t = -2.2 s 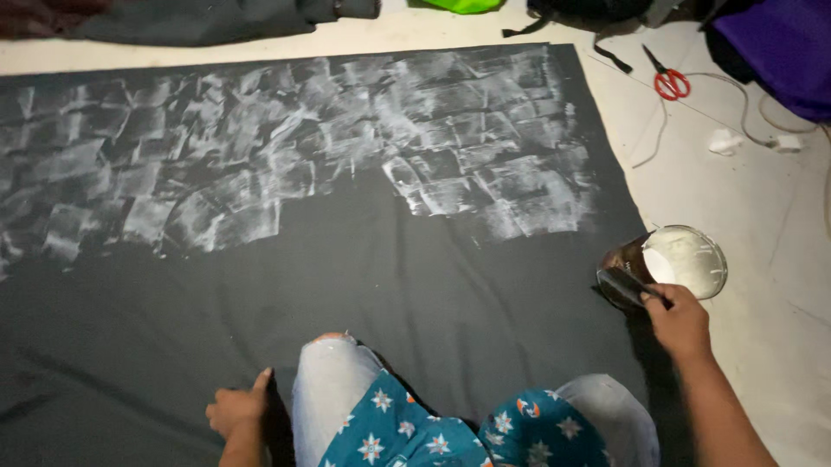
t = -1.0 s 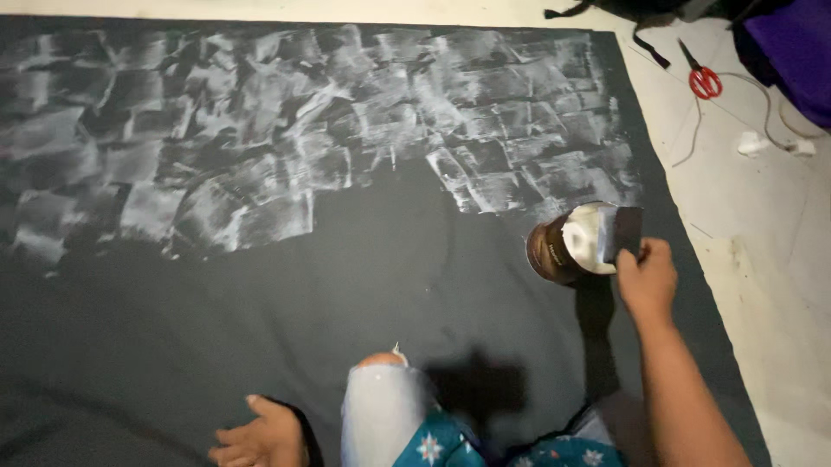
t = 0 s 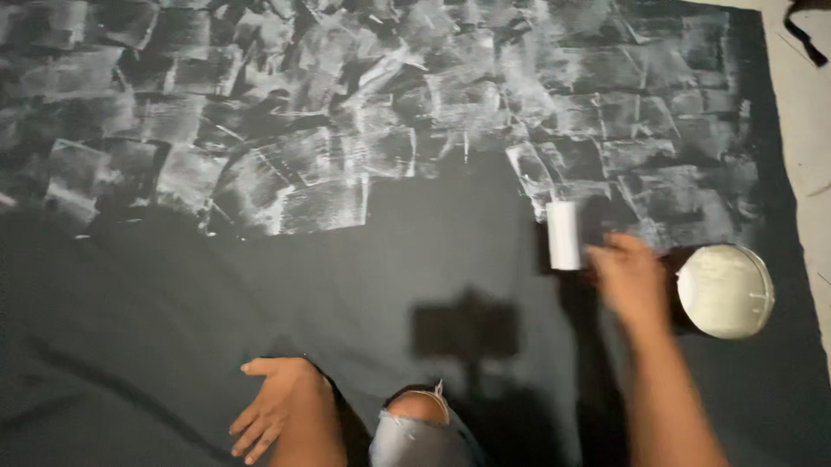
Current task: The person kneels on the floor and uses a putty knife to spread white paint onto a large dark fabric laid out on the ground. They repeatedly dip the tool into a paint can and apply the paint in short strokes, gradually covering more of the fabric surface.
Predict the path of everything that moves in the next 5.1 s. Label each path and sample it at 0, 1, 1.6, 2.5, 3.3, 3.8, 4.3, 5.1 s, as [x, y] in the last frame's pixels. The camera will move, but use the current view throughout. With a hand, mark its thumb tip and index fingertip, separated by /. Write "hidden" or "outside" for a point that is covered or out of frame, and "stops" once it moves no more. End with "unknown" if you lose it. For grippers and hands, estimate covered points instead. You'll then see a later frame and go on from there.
flat black putty knife: [575, 235] [525, 159] [440, 181] [432, 212] [587, 225] [523, 277] stops
right hand: [595, 249]/[609, 236] [520, 167]/[537, 158] [467, 191]/[468, 182] [449, 228]/[463, 228] [591, 244]/[608, 241] [556, 311]/[552, 313] [725, 368]/[788, 375] [752, 363]/[785, 366]

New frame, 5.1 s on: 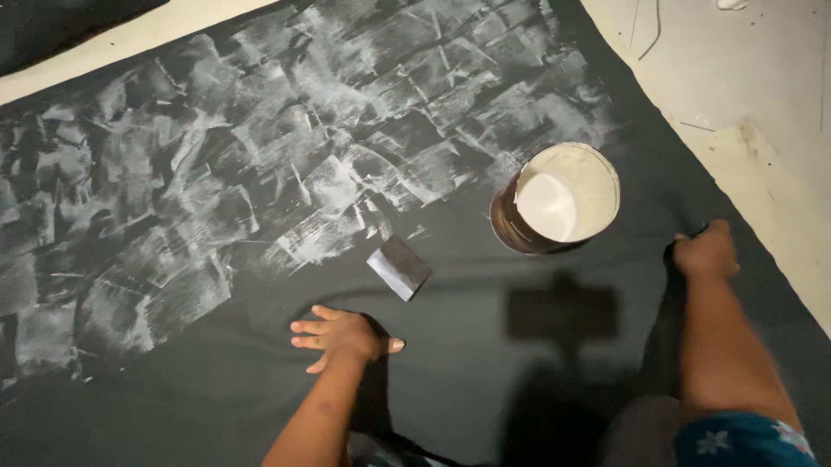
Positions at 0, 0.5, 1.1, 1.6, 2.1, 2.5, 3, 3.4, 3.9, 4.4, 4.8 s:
brown paint can: [556, 198] [556, 198] [556, 198] [553, 200] [689, 214] [747, 237] [784, 276] [796, 278] stops
flat black putty knife: [399, 267] [399, 267] [399, 267] [399, 267] [399, 267] [399, 267] [399, 267] [399, 267] [394, 267] outside [754, 270]
left hand: [401, 341]/[310, 311] [393, 353]/[299, 321] [390, 358]/[296, 325] [392, 346]/[299, 315] [387, 345]/[298, 312] [387, 343]/[298, 313] [388, 343]/[299, 313] [394, 343]/[303, 311] [396, 363]/[328, 349] [409, 359]/[322, 346] [400, 361]/[314, 348]
right hand: [676, 233]/[708, 221] [613, 129]/[627, 131] [612, 118]/[637, 107] [600, 192]/[589, 208] [754, 230]/[739, 237] [816, 266]/[786, 281] outside/[819, 325] [797, 301]/[788, 303] [399, 278]/[419, 256] [816, 274]/outside [745, 281]/[763, 274]

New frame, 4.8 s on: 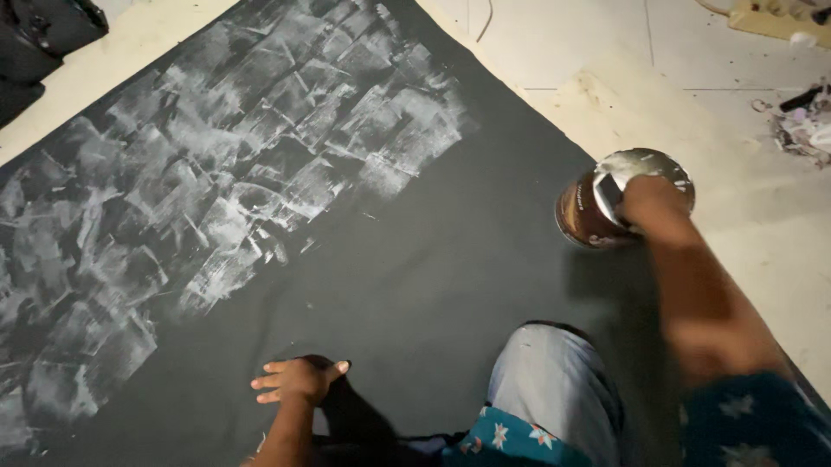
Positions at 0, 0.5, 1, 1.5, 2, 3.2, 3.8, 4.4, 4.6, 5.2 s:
flat black putty knife: [612, 197] [496, 203] [422, 212] [514, 119] [510, 96] [650, 158] [611, 192] [600, 172] [510, 170] [501, 160]
left hand: [345, 362]/[261, 371] [346, 370]/[264, 376] [344, 375]/[260, 384] [345, 380]/[260, 388] [342, 393]/[256, 398] [343, 361]/[270, 362] [335, 360]/[288, 430] [358, 374]/[293, 420] [357, 375]/[289, 428] [358, 374]/[291, 429]
right hand: [619, 208]/[635, 197] [515, 200]/[522, 190] [443, 212]/[447, 211] [511, 125]/[521, 119] [512, 113]/[521, 106] [640, 177]/[656, 161] [616, 207]/[627, 200] [610, 182]/[621, 183] [520, 175]/[532, 170] [508, 165]/[521, 153]

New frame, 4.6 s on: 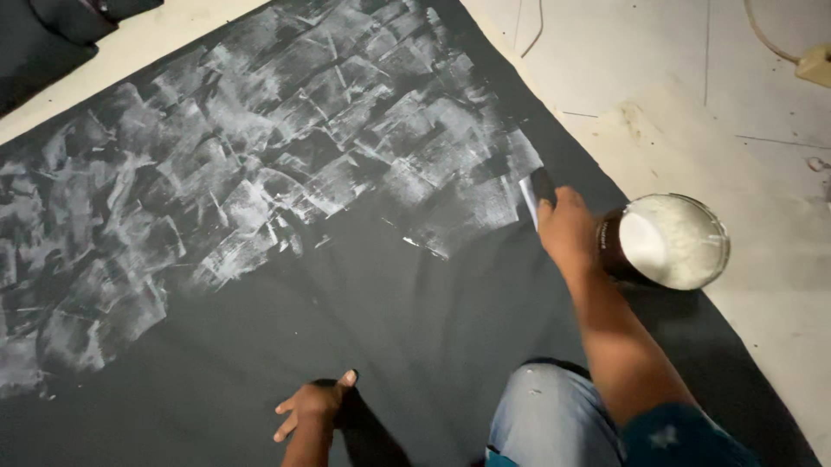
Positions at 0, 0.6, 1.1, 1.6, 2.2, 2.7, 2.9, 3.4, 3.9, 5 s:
brown paint can: [662, 243] [662, 243] [662, 243] [662, 243] [662, 243] [662, 243] [662, 243] [662, 243] [654, 227] [512, 238]
flat black putty knife: [538, 196] [532, 183] [673, 184] [632, 228] [399, 233] [344, 226] [277, 257] [377, 232] [609, 226] [491, 246]
left hand: [353, 372]/[280, 411] [354, 371]/[282, 413] [356, 368]/[303, 394] [294, 366]/[219, 415] [256, 363]/[209, 418] stops
right hand: [547, 201]/[560, 197] [537, 188]/[551, 178] [665, 199]/[684, 192] [631, 234]/[657, 223] [406, 233]/[419, 221] [348, 228]/[353, 213] [294, 263]/[300, 247] [395, 243]/[399, 230] [621, 233]/[639, 227] [515, 250]/[525, 238]

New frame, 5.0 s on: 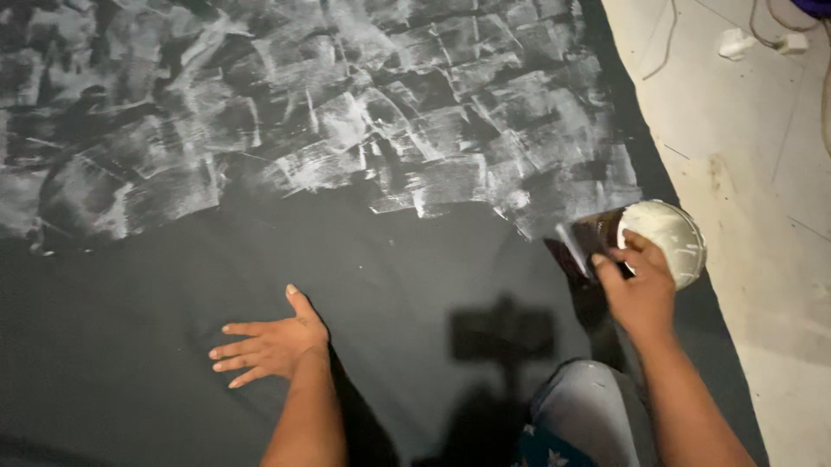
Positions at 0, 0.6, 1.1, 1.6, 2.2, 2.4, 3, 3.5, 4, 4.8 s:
brown paint can: [644, 244] [627, 247] stops
flat black putty knife: [583, 248] [515, 243] [468, 240] [401, 237] [433, 246] [499, 196] [639, 213] [630, 224] [421, 226] [285, 213]
left hand: [290, 288]/[221, 332] [290, 289]/[221, 333] [291, 289]/[224, 332] [293, 289]/[224, 332] [291, 289]/[224, 333] [291, 290]/[224, 334] [294, 289]/[223, 328] [185, 380]/[128, 403] [137, 385]/[86, 441] [144, 381]/[92, 441]
right hand: [611, 258]/[622, 250] [631, 251]/[650, 242] [486, 242]/[498, 229] [421, 248]/[424, 241] [455, 256]/[460, 242] [507, 221]/[513, 210] [633, 232]/[651, 223] [630, 239]/[646, 219] [430, 227]/[435, 227] [299, 224]/[307, 206]

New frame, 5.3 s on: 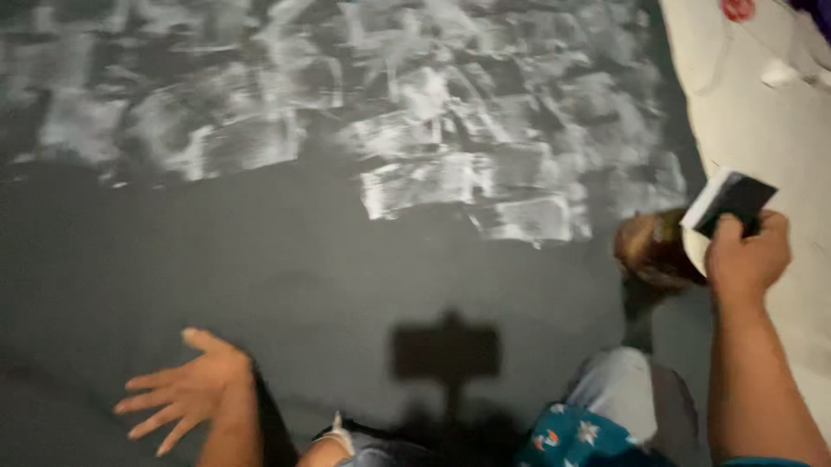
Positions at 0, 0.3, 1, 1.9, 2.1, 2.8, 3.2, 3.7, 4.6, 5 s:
brown paint can: [669, 249] [669, 249] [669, 249] [669, 249] [669, 249] [669, 249] [659, 235] [599, 220] [518, 195] [509, 220]
flat black putty knife: [730, 205] [705, 246] [523, 214] [397, 230] [567, 207] [677, 227] [638, 232] [618, 213] [520, 202] [494, 233]
large dark fabric sheet: [319, 208] [319, 208] [319, 208] [319, 208] [319, 208] [319, 208] [319, 208] [319, 208] [281, 239] [307, 207]
right hand: [719, 219]/[738, 217] [704, 259]/[723, 250] [532, 229]/[542, 222] [423, 247]/[425, 237] [560, 210]/[571, 212] [674, 238]/[668, 253] [630, 234]/[642, 240] [589, 216]/[598, 220] [533, 220]/[543, 218] [507, 247]/[519, 239]

